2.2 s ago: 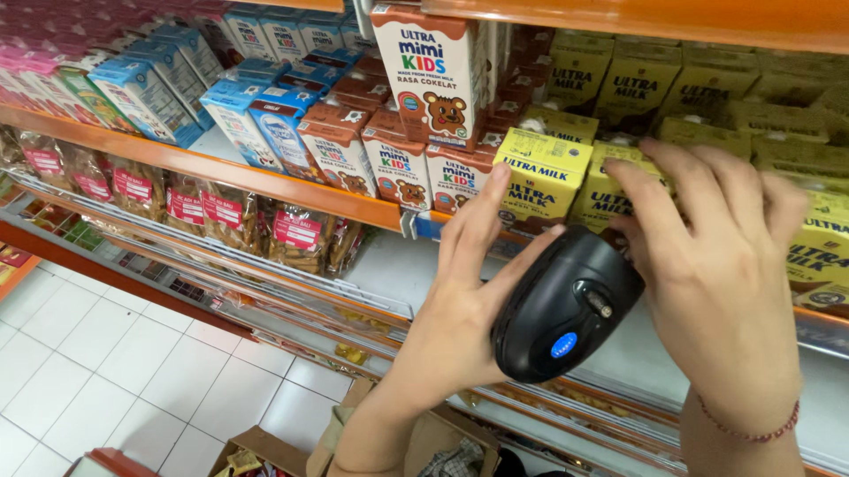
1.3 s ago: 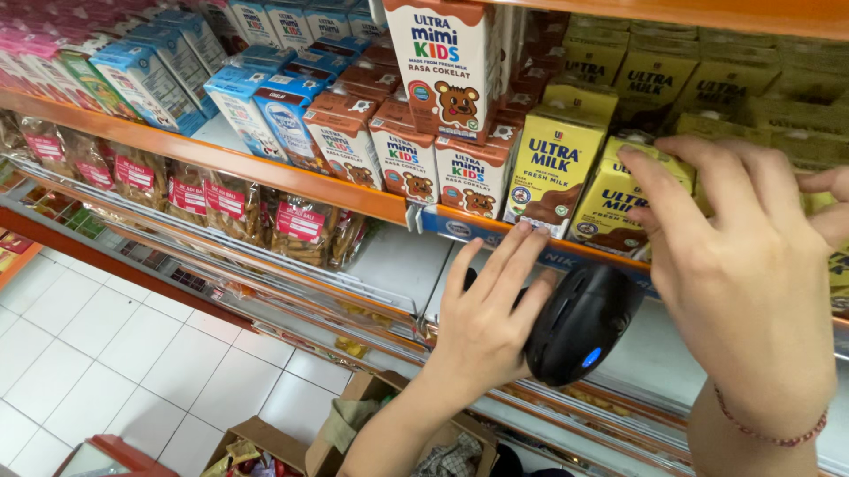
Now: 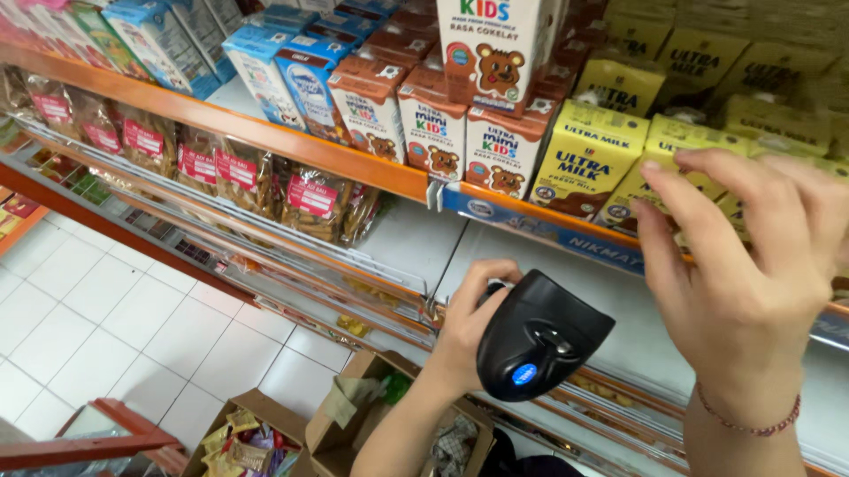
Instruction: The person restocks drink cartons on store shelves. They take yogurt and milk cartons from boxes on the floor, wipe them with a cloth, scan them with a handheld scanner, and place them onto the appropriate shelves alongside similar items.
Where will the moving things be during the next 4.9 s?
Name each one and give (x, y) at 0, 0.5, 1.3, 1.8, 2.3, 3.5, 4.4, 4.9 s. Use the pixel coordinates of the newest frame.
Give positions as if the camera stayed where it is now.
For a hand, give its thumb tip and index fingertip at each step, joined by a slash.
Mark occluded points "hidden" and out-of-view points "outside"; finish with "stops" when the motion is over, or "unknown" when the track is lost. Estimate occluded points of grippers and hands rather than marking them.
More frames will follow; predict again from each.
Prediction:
black handheld barcode scanner: (539, 337) (371, 418) (411, 412) (406, 427) stops
orange yogurt drink carton: hidden hidden (419, 468) hidden hidden (483, 437) (465, 433) (442, 433)
pale green cloth: (350, 397) (350, 397) (350, 397) (350, 397) (350, 397) (350, 397) (300, 370) (264, 400)
white checkered cloth: (452, 444) (452, 444) (452, 444) (452, 444) (452, 444) (462, 415) (416, 397) (416, 397)
left hand: (542, 336)/(529, 291) (422, 435)/(404, 404) (422, 420)/(414, 410) (460, 442)/(459, 438) (458, 461)/(456, 459) (455, 428)/(463, 393) (367, 356)/(324, 350) (357, 385)/(330, 357)
right hand: (656, 209)/(659, 190) (460, 365)/(459, 356) (453, 423)/(445, 414) (459, 425)/(451, 413) (458, 431)/(450, 419) (482, 436)/(479, 419) (464, 434)/(461, 424) (442, 434)/(438, 421)

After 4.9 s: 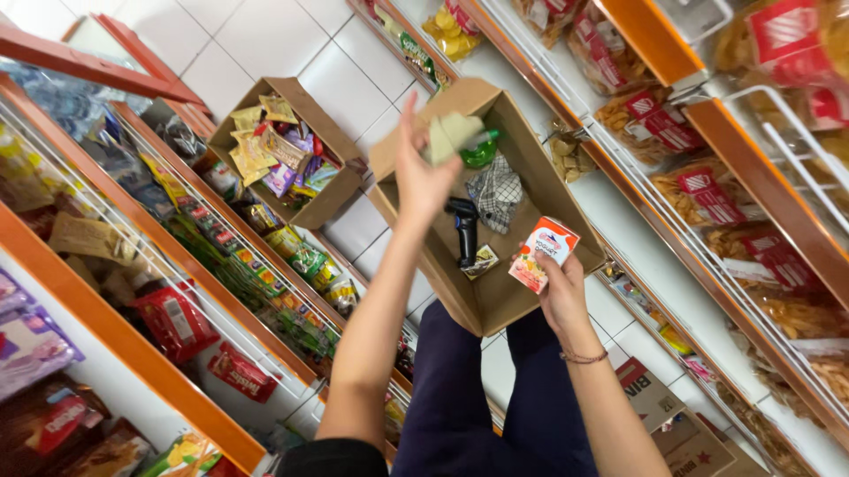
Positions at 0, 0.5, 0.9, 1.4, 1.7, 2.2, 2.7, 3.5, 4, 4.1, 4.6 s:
orange yogurt drink carton: (544, 254) (659, 288) (847, 335) (810, 325) (761, 320) (526, 260) (629, 234) (515, 290) (531, 293) (542, 310) (558, 303)
pale green cloth: (451, 136) (618, 285) (683, 414) (769, 375) (565, 392) (500, 189) (442, 274) (423, 151) (437, 145) stops
white checkered cloth: (496, 191) (496, 191) (496, 191) (496, 191) (496, 191) (496, 191) (496, 191) (496, 191) (496, 191) (496, 191) (495, 210)
left hand: (452, 162)/(421, 107) (635, 385)/(689, 319) outside/(734, 454) outside (560, 454)/(595, 383) (534, 294)/(541, 151) (428, 315)/(477, 276) (416, 131)/(424, 111) (452, 203)/(460, 183) (462, 230)/(468, 214) (491, 235)/(513, 200)
right hand: (539, 254)/(534, 237) (630, 301)/(605, 238) outside/(785, 215) (748, 322)/(728, 273) (802, 315)/(755, 259) (539, 293)/(549, 224) (653, 263)/(617, 180) (546, 299)/(519, 259) (546, 310)/(539, 275) (553, 321)/(547, 283) (572, 311)/(569, 287)

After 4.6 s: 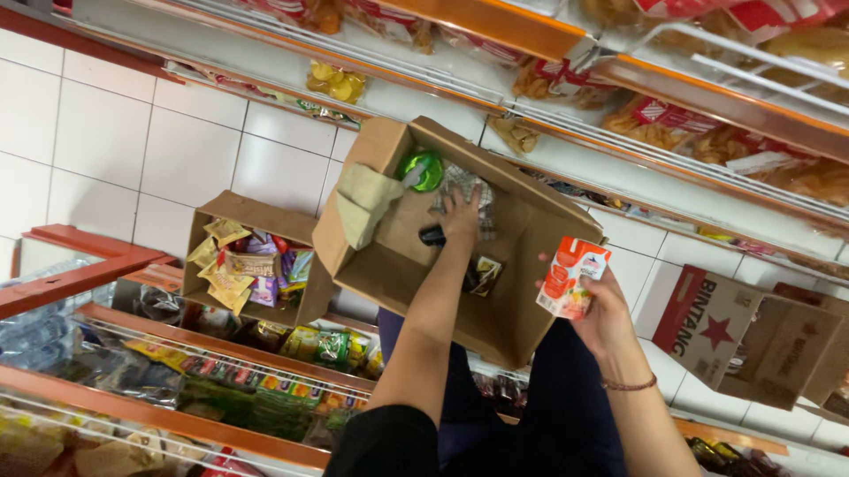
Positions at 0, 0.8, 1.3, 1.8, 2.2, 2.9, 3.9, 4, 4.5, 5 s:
black handheld barcode scanner: (438, 240) (438, 240) (438, 240) (438, 240) (438, 240) (438, 240) (436, 222) (438, 223) (433, 217) (579, 388)
orange yogurt drink carton: (573, 277) hidden hidden outside outside outside (563, 228) (557, 226) (554, 225) (610, 252)
white checkered cloth: (467, 199) (687, 328) outside outside outside outside (462, 205) stops
left hand: (477, 224)/(478, 180) (693, 399)/(701, 288) outside outside outside outside/(707, 413) (440, 209)/(419, 223) (452, 221)/(420, 239) (455, 209)/(446, 229) (616, 440)/(586, 393)
right hand: (590, 281)/(575, 252) (650, 285)/(622, 230) (781, 386)/(685, 307) outside/(784, 348) outside/(821, 376) outside (538, 250)/(568, 196) (534, 247)/(560, 194) (539, 236)/(552, 190) (650, 265)/(587, 222)

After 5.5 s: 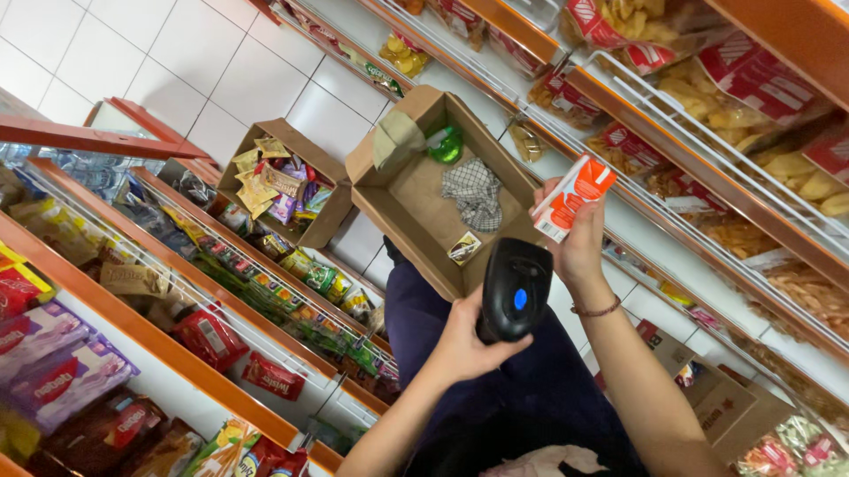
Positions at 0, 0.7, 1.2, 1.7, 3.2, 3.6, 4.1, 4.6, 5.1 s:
black handheld barcode scanner: (513, 293) (476, 185) (448, 207) (448, 207) hidden hidden hidden hidden hidden
orange yogurt drink carton: (573, 197) (575, 246) (576, 242) (679, 264) outside outside outside hidden hidden
left hand: (525, 338)/(516, 292) (475, 214)/(481, 176) (537, 227)/(544, 208) (659, 304)/(674, 236) outside outside unknown
right hand: (597, 204)/(564, 183) (588, 244)/(585, 218) (584, 247)/(600, 215) (641, 286)/(733, 231) outside outside outside unknown

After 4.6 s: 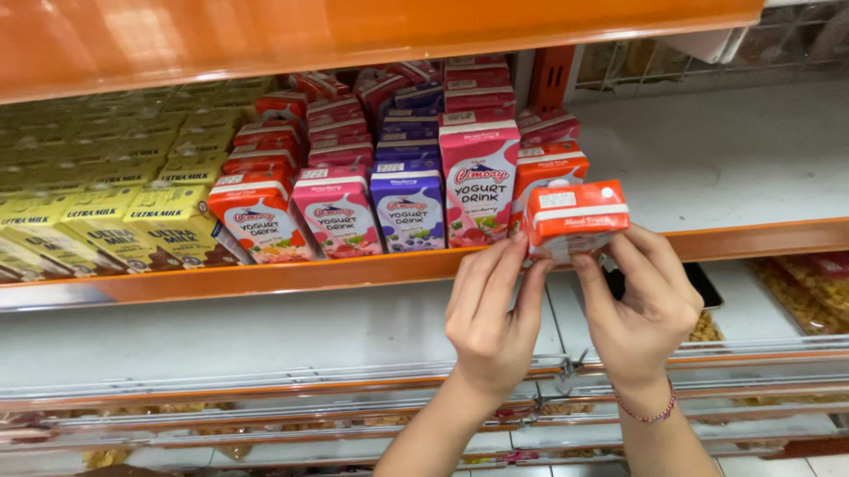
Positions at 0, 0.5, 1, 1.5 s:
orange yogurt drink carton: (574, 223) (600, 200) (664, 209) (681, 211)
orange yogurt drink carton: (547, 175) (547, 175) (571, 166) (587, 174)
left hand: (542, 258)/(520, 236) (567, 245)/(554, 222) (560, 212)/(576, 151) (568, 224)/(590, 176)
right hand: (581, 250)/(608, 225) (581, 240)/(629, 197) (620, 231)/(698, 172) (631, 233)/(709, 179)

